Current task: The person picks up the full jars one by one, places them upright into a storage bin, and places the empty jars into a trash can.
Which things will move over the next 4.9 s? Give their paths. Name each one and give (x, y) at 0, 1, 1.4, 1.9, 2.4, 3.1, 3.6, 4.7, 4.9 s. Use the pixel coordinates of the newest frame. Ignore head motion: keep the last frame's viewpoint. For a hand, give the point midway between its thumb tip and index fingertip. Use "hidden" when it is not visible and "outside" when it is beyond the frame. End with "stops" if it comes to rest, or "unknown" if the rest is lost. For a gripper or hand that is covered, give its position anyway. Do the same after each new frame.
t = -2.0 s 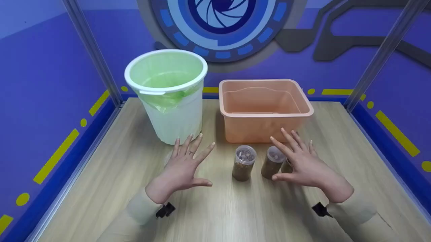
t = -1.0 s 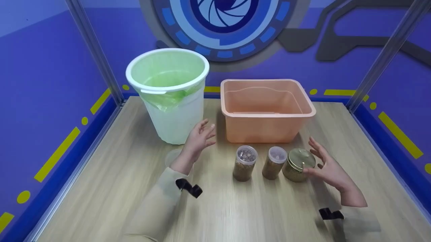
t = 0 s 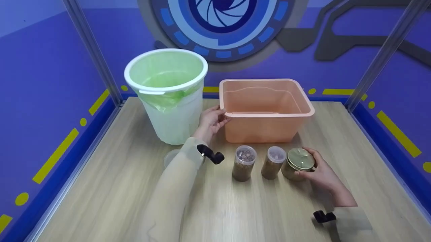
wide jar with gold lid: (297, 165) (293, 110) (254, 93) (240, 107) (238, 111) stops
right hand: (301, 161) (298, 108) (257, 92) (243, 111) (246, 118) (246, 110) (257, 104) (276, 155) (274, 158)

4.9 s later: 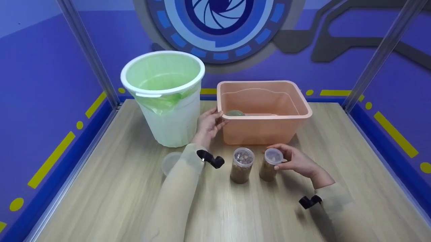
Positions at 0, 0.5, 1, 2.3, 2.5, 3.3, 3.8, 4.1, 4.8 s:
slim filled jar with frosted lid: (270, 164) (275, 152) (267, 102) (252, 112) stops
clear jar of brown pellets: (241, 165) (241, 165) (241, 165) (241, 165) (241, 165) (241, 165) (241, 165) (242, 165) (258, 132)
right hand: (273, 160) (278, 148) (271, 97) (254, 115) (253, 112) (263, 129) (243, 161) (243, 163) (261, 127)

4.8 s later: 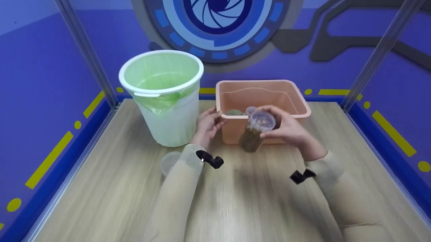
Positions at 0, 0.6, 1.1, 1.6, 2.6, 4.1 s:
clear jar of brown pellets: (257, 131) (277, 91) (272, 104) (270, 110) stops
left hand: (223, 111) (223, 111) (222, 110) (223, 111) (222, 111) (174, 162)
right hand: (260, 127) (278, 85) (273, 106) (271, 115) (267, 107) (198, 80)

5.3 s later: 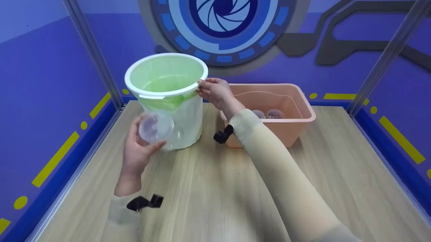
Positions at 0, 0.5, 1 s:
empty clear plastic jar: (160, 130) (153, 66) (161, 72)
left hand: (161, 130) (153, 66) (163, 70)

